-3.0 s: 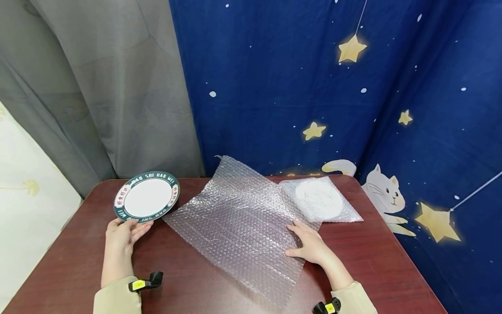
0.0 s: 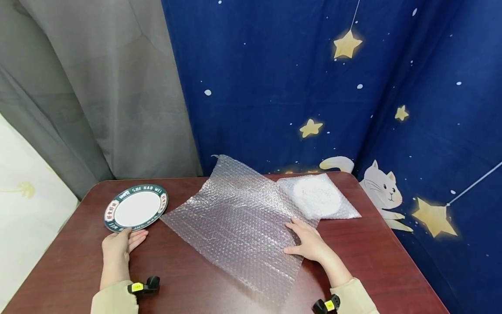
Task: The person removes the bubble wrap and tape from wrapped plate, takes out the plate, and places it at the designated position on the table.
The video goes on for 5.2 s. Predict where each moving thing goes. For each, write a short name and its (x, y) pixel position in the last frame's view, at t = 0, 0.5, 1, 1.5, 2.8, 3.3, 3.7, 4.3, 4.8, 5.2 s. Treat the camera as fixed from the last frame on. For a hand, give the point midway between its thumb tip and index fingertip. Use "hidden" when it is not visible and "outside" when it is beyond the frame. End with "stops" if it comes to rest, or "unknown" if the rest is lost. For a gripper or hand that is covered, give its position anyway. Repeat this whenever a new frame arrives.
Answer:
left hand: (125, 228) (127, 231) (136, 232) (146, 232) (199, 210) (223, 208) (243, 205) (264, 206) (281, 211) (293, 214)
right hand: (281, 237) (281, 237) (284, 231) (290, 224) (315, 204) (326, 196) (331, 193) (338, 188) (342, 183) (341, 182)

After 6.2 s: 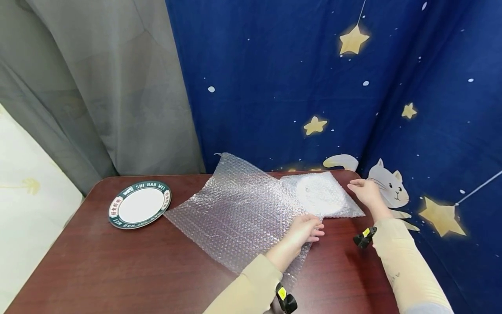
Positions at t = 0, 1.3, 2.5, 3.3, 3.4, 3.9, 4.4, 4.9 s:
bubble-wrapped plate package: (321, 194) (321, 194) (321, 195) (321, 194) (322, 193) (324, 191) (330, 189) (334, 187)
left hand: (318, 223) (330, 222) (326, 222) (325, 218) (325, 218) (325, 215) (328, 212) (327, 208)
right hand: (347, 184) (341, 188) (341, 194) (342, 195) (343, 194) (346, 194) (351, 194) (357, 195)

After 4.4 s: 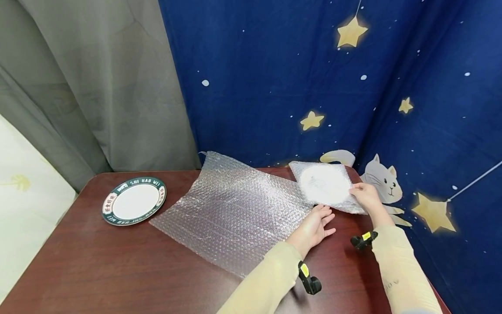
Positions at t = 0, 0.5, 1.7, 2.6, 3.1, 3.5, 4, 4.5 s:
bubble-wrapped plate package: (325, 185) (330, 183) (338, 182) (338, 183) (330, 186) (325, 187) (314, 188) (305, 189)
left hand: (324, 208) (323, 204) (325, 201) (322, 200) (311, 203) (304, 204) (294, 204) (285, 204)
right hand: (348, 190) (353, 191) (362, 192) (364, 195) (356, 198) (349, 200) (340, 200) (330, 199)

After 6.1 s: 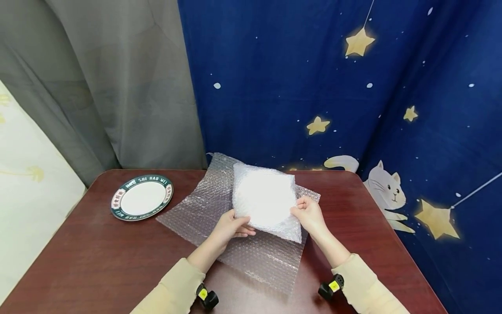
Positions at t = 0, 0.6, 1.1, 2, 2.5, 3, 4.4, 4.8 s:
bubble-wrapped plate package: (265, 201) (257, 204) (252, 205) stops
left hand: (244, 219) (234, 224) (229, 226) (227, 227) (227, 226) (224, 221) stops
right hand: (290, 209) (281, 211) (275, 213) (272, 215) (272, 215) (271, 215) (252, 209) (244, 206)

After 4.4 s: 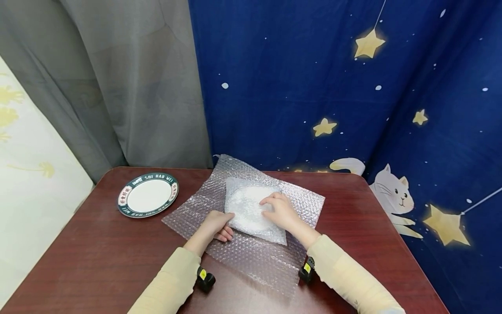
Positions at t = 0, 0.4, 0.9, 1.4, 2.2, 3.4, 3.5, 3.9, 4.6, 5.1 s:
right hand: (257, 209) (248, 206) (240, 201) (236, 202) (235, 204) stops

